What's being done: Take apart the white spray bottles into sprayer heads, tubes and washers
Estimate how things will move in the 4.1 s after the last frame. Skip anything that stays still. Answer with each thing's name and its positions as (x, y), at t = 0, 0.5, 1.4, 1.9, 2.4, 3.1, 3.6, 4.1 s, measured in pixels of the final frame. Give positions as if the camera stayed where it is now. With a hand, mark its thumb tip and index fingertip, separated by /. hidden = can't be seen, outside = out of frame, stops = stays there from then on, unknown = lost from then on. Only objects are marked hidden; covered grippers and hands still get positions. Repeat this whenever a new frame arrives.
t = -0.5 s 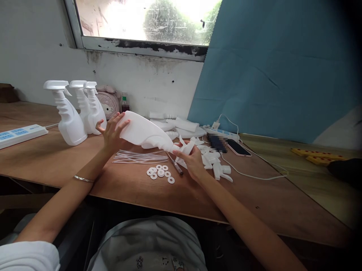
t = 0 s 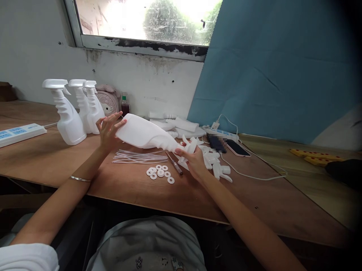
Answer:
white plastic spray bottle body: (141, 132) (140, 134) (137, 137) (135, 135) (134, 137) (131, 107) (151, 112) (167, 116)
white trigger sprayer head with tube: (188, 151) (190, 150) (187, 153) (179, 166) (175, 173) (223, 135) (216, 138) (208, 141)
left hand: (128, 133)/(126, 121) (134, 141)/(126, 120) (129, 134)/(126, 133) (124, 126)/(123, 128) (121, 121)/(122, 129) (121, 104)/(122, 105) unknown
right hand: (177, 150)/(184, 144) (180, 146)/(183, 144) (171, 158)/(180, 152) (170, 161)/(169, 166) (167, 165)/(166, 173) (217, 135)/(214, 138) (208, 139)/(203, 140) (201, 141)/(196, 144)

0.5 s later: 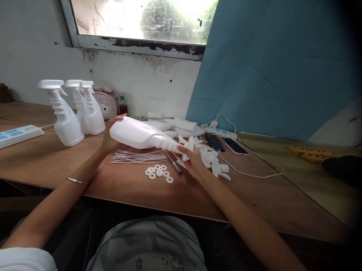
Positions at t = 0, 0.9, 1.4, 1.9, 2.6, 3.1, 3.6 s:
white plastic spray bottle body: (137, 134) (135, 137) (133, 134) (132, 137) (128, 107) (148, 111) (164, 115)
white trigger sprayer head with tube: (188, 149) (185, 152) (177, 165) (172, 172) (218, 134) (209, 137) (201, 140)
left hand: (132, 141)/(124, 120) (127, 134)/(124, 133) (122, 127)/(121, 128) (118, 121)/(120, 130) (119, 104)/(119, 105) unknown
right hand: (178, 146)/(181, 144) (169, 158)/(178, 151) (169, 161)/(167, 166) (165, 165)/(164, 172) (215, 133)/(212, 137) (206, 138)/(201, 139) (199, 140)/(195, 143)

